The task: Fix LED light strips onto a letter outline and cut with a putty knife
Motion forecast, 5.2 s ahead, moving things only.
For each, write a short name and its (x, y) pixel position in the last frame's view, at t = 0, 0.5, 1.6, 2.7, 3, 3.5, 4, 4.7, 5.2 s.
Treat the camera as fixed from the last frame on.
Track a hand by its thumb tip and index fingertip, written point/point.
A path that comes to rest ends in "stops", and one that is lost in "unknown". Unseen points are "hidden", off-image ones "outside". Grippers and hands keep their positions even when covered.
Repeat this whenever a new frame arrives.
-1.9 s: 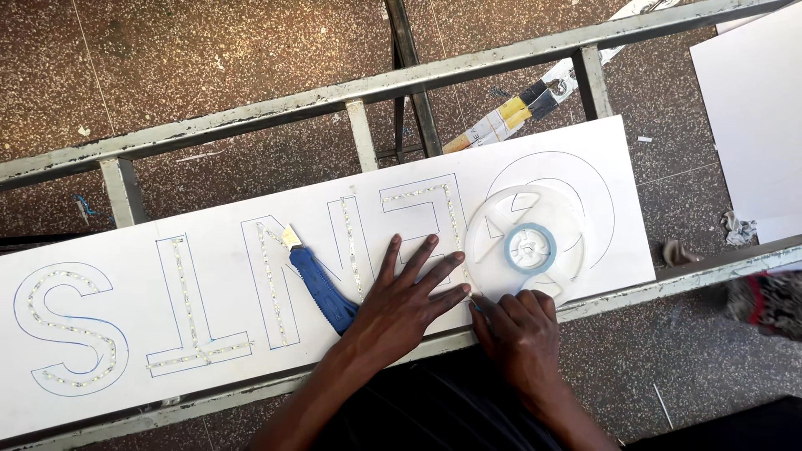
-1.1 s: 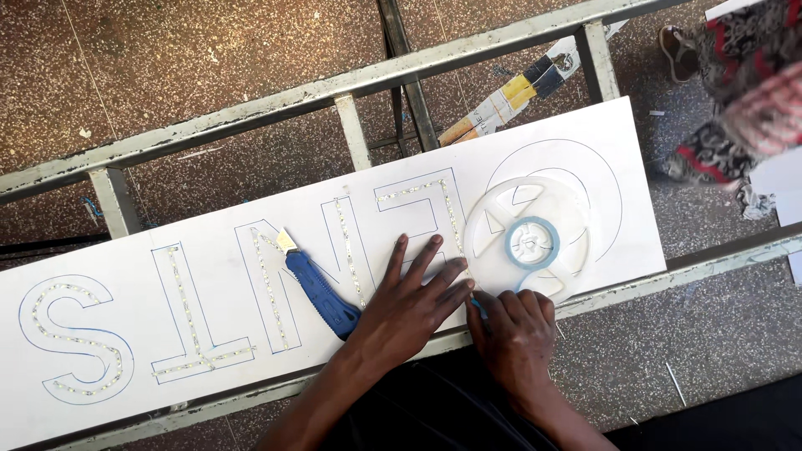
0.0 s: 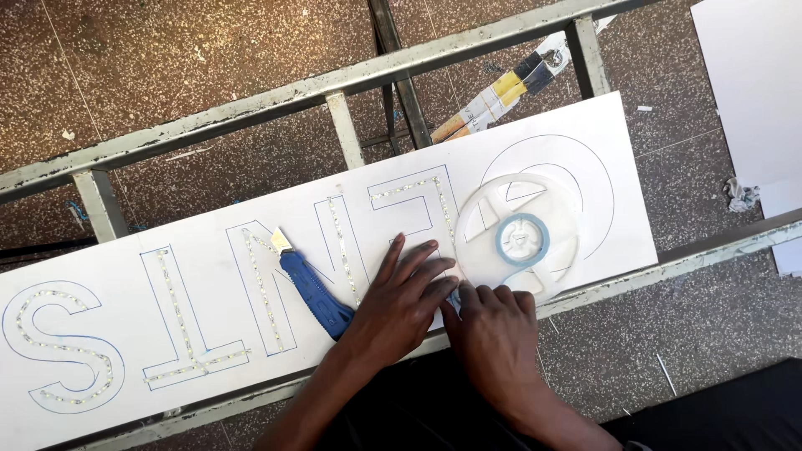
white plastic LED strip reel: (519, 239) (516, 240) (349, 274) (273, 290) (208, 319) (218, 317) (233, 320) stops
LED strip with blue backing: (456, 288) (476, 310) (447, 309) (349, 322) (337, 320) (368, 310) (422, 304) (433, 301) (432, 297)
left hand: (433, 293)/(452, 280) (445, 309)/(463, 296) (291, 365)/(304, 288) (241, 363)/(229, 344) (194, 389)/(221, 378) (231, 357)/(176, 344) (404, 315)/(401, 314) (369, 312)/(406, 303) (378, 309)/(425, 299)
right hand: (448, 296)/(466, 305) (545, 247)/(593, 233) (326, 368)/(312, 347) (395, 318)/(399, 316) (399, 314)/(395, 312) (411, 331)/(422, 319) (386, 363)/(381, 354) (473, 282)/(488, 287) (468, 284)/(488, 284)

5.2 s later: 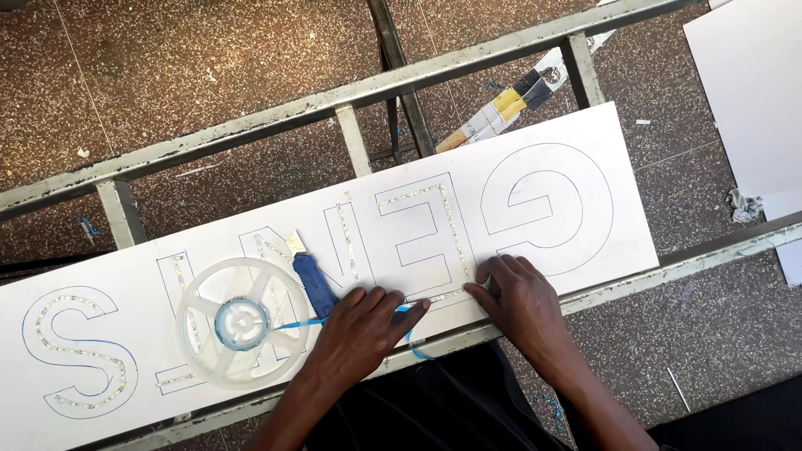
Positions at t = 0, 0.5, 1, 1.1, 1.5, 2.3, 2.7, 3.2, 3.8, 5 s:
left hand: (379, 313)/(426, 302) (429, 311)/(433, 303) (409, 313)/(400, 313) (404, 311)/(399, 312) (401, 308)/(380, 321) (419, 308)/(419, 319) (420, 323)/(409, 315) (422, 325)/(409, 320) (415, 306)/(400, 318) (366, 307)/(376, 309)

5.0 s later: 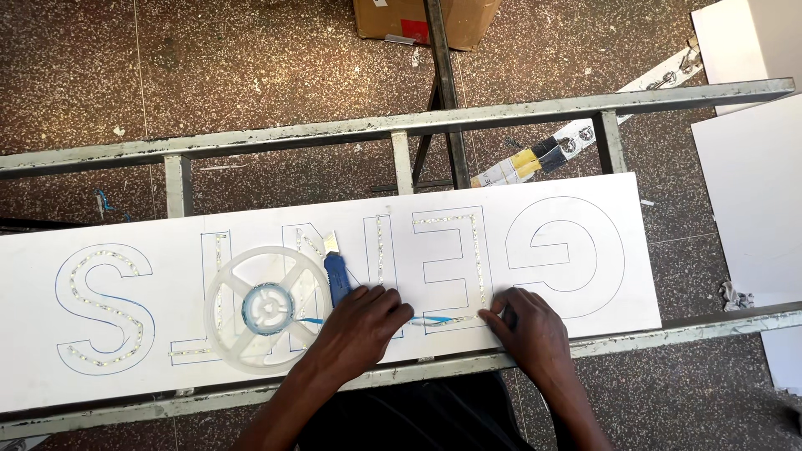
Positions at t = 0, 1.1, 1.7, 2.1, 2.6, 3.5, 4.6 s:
blue utility knife: (336, 269) (336, 269) (336, 269) (336, 269) (336, 269) (336, 269) (331, 251)
LED strip with blue backing: (439, 319) (429, 322) (419, 323) (415, 324) (412, 325) (401, 327) (307, 316)
left hand: (387, 315)/(397, 318) (400, 348)/(394, 305) (384, 331)/(358, 333) (377, 334)/(360, 341) (371, 330)/(358, 339) (373, 328)/(361, 330) (381, 337)/(380, 343)
right hand: (484, 316)/(499, 317) (484, 317)/(500, 319) (485, 318)/(500, 320) (484, 317)/(498, 321) (473, 318)/(496, 318) (427, 321)/(485, 307) (323, 258)/(354, 252)

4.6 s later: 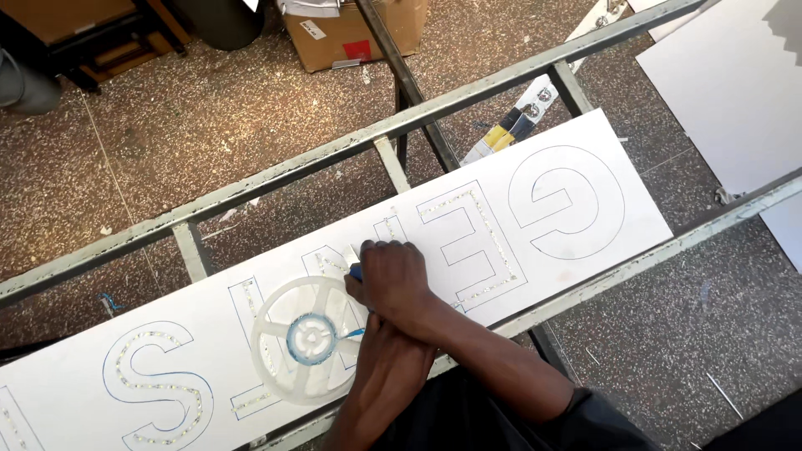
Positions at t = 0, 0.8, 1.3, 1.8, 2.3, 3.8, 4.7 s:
blue utility knife: (356, 268) (513, 291) (485, 331) (477, 328) (476, 327) (478, 330) (469, 328)
LED strip with blue backing: (355, 333) (443, 311) (455, 303) (442, 301) (438, 309) (450, 299) (374, 306)
left hand: (428, 330)/(429, 336) (453, 317)/(435, 280) (448, 301)/(442, 308) (442, 307)/(447, 300) (426, 319)/(419, 320) (429, 302)/(441, 305) (446, 297)/(443, 298)
right hand: (350, 277)/(376, 263) (539, 255)/(505, 255) (477, 348)/(479, 330) (471, 341)/(488, 342) (471, 336)/(486, 340) (469, 341)/(483, 337) (464, 338)/(481, 345)

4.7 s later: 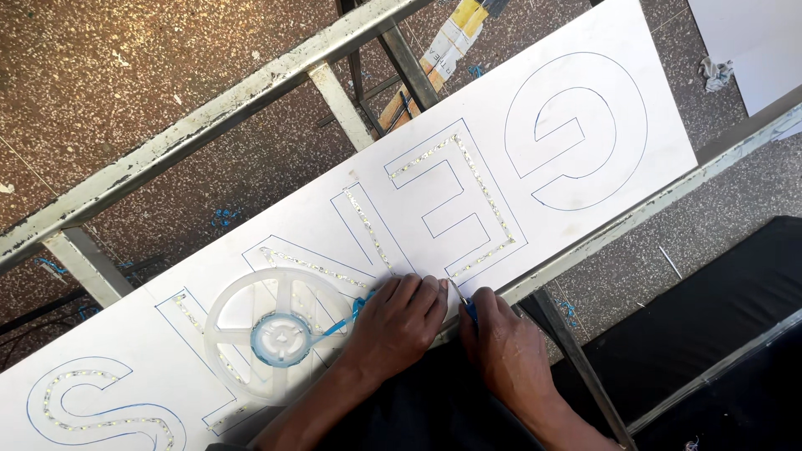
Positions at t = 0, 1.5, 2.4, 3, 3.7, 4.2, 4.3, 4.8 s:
blue utility knife: (469, 307) (463, 302) (459, 289) (486, 299) (576, 224) stops
LED strip with blue backing: (355, 309) (350, 307) (349, 309) (347, 313) (399, 360) (375, 367) (383, 372) (396, 371)
left hand: (441, 286)/(437, 287) (432, 288)/(433, 290) (428, 290)/(434, 291) (425, 304)/(433, 298) (403, 309)/(419, 302) (377, 307)/(385, 294) (386, 309)/(391, 294) (403, 307)/(410, 295)
right hand: (461, 312)/(481, 318) (478, 319)/(482, 327) (477, 314)/(474, 320) (473, 309)/(488, 313) (493, 273)/(501, 250) (462, 314)/(469, 274) (471, 308)/(470, 280) (498, 289)/(502, 251)

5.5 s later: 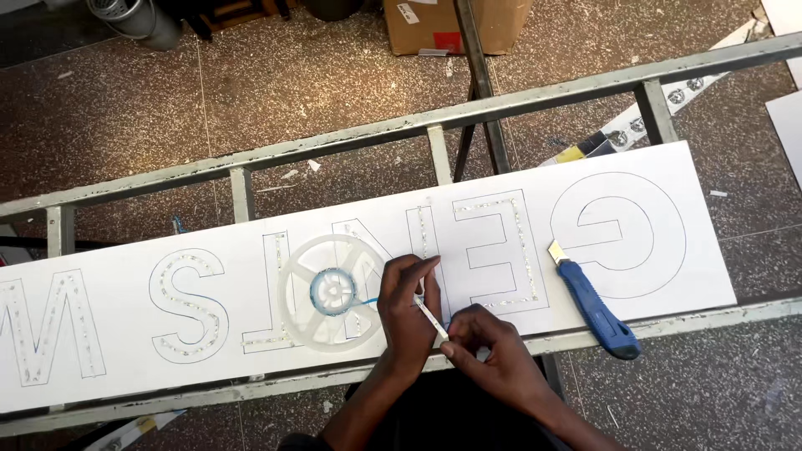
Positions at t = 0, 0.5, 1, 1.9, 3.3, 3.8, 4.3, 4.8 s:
LED strip with blue backing: (432, 319) (429, 320) (430, 314) (456, 285) (448, 266) (450, 241) (447, 245) (480, 258)
left hand: (427, 278)/(436, 259) (419, 273)/(431, 262) (414, 287)/(432, 266) (423, 278)/(431, 276) (464, 320)/(449, 330) unknown
right hand: (443, 344)/(451, 335) (449, 323)/(452, 330) (443, 328)/(445, 338) (498, 291)/(499, 302) (475, 247)/(479, 256) (492, 224)/(487, 225) (488, 249)/(484, 250) (522, 266)/(524, 267)

